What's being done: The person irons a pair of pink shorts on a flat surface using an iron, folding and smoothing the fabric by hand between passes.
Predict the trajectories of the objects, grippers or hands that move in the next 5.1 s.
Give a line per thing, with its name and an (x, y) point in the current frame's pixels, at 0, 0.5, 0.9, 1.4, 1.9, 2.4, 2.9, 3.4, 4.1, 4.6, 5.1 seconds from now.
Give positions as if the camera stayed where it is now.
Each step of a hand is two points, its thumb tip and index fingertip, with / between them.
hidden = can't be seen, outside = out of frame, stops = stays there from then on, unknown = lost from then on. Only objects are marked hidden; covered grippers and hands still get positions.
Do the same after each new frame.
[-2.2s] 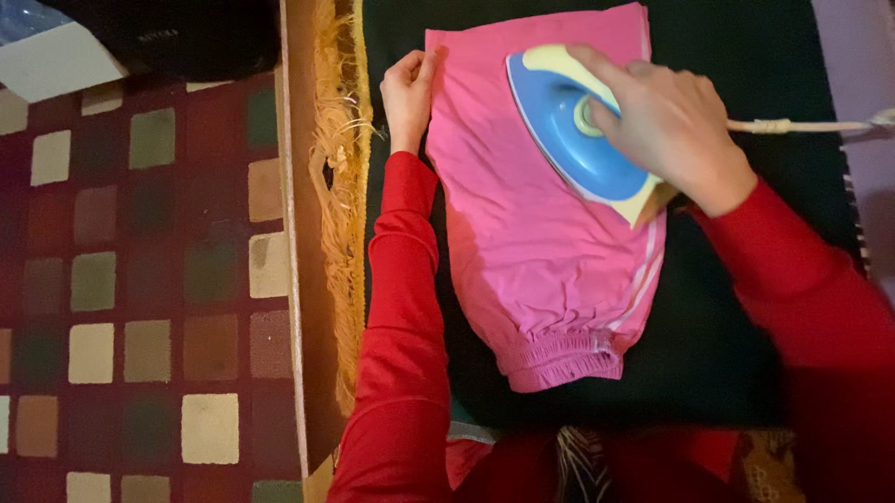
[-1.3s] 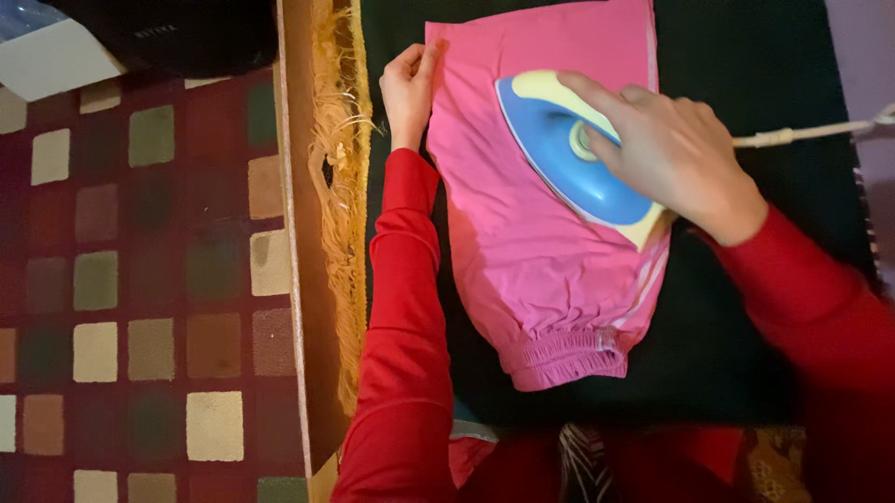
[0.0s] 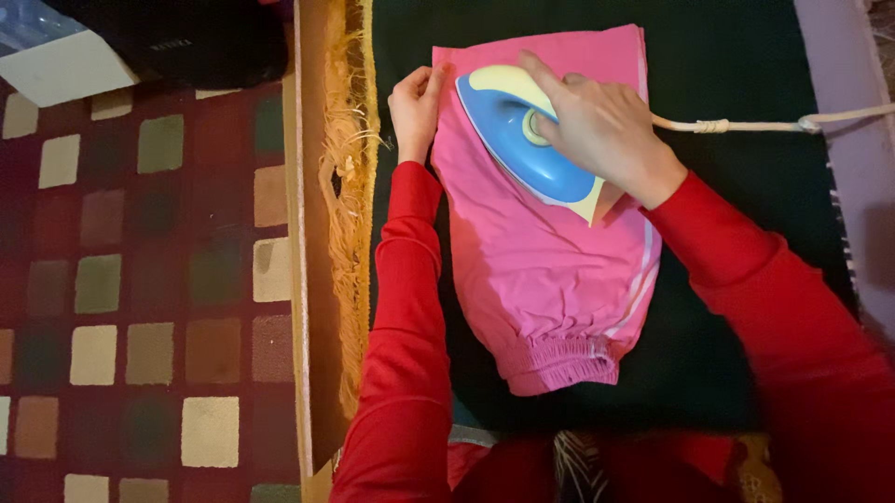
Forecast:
blue and cream iron: (537, 137) (561, 195) (550, 193) (571, 192) (554, 202) (523, 131) (553, 237) (553, 243) (528, 114) (540, 210) (565, 264)
left hand: (442, 65)/(444, 77) (443, 66)/(445, 78) (438, 68)/(442, 81) (455, 110)/(442, 129) (429, 107)/(424, 129) (432, 108)/(429, 128) (432, 114)/(429, 137) stops
right hand: (539, 119)/(524, 49) (555, 190)/(540, 135) (546, 187)/(527, 135) (568, 184)/(558, 130) (551, 194)/(529, 140) (510, 111)/(509, 59) (547, 237)/(530, 185) (554, 245)/(528, 196) (517, 94)/(534, 58) (532, 209)/(516, 158) (565, 275)/(532, 216)

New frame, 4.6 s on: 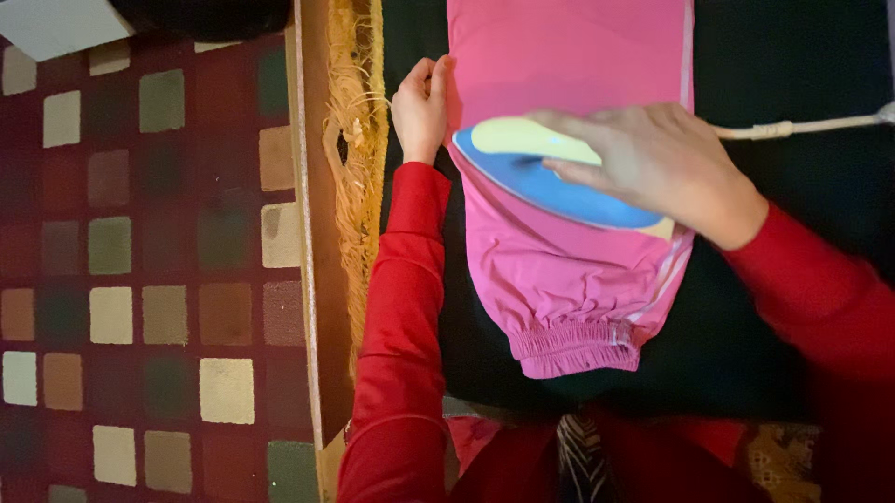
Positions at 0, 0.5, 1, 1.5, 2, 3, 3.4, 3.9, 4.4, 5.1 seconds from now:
blue and cream iron: (562, 170) (587, 229) (614, 128) (735, 51) (765, 52) (770, 58) (779, 55) (670, 134) (594, 163) (592, 177)
pink shorts: (573, 162) (573, 162) (573, 162) (573, 162) (573, 162) (585, 130) (581, 127) (583, 119) stops
left hand: (444, 58)/(442, 82) (447, 61)/(443, 88) (448, 61)/(444, 89) (446, 61)/(446, 87) (447, 56)/(446, 81) outside/(442, 4) (456, 42)/(435, 54) (460, 36)/(437, 66) stops
right hand: (553, 169)/(538, 110) (586, 242)/(553, 177) (609, 110)/(617, 49) (737, 6)/(756, 5) (755, 11)/(754, 14) outside/(774, 10) (797, 11)/(823, 10) (669, 115)/(657, 68) (571, 157)/(558, 112) (571, 181)/(551, 136)

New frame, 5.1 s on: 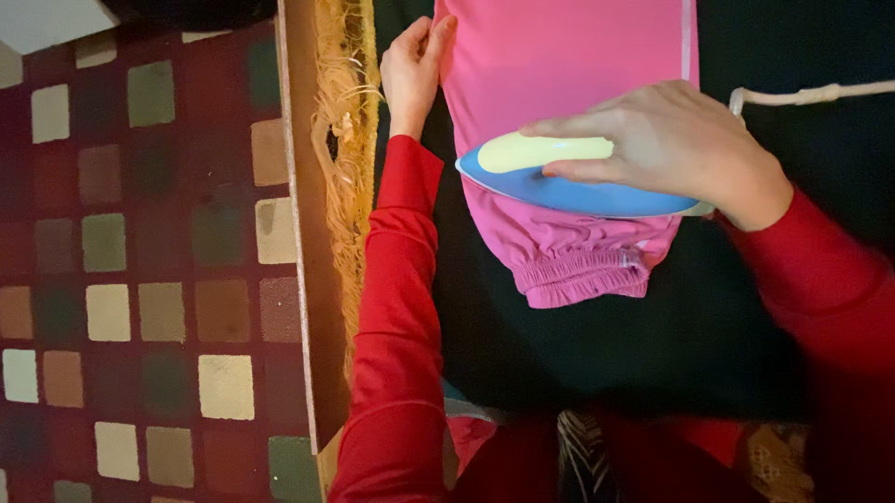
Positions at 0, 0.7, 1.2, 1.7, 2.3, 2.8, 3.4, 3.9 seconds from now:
blue and cream iron: (582, 173) (592, 194) (641, 208) (577, 209) (685, 216) (569, 204) (776, 109) (802, 93)
left hand: (448, 21)/(426, 54) (446, 20)/(424, 53) (447, 21)/(424, 55) (447, 22)/(430, 54) (447, 23)/(431, 58) (453, 35)/(442, 64) (541, 170)/(543, 124) (590, 266)/(594, 253)
right hand: (561, 178)/(540, 131) (568, 222)/(548, 170) (622, 231)/(604, 182) (547, 239)/(520, 186) (667, 246)/(646, 192) (545, 220)/(522, 170) (777, 70)/(804, 21) (801, 84)/(820, 22)

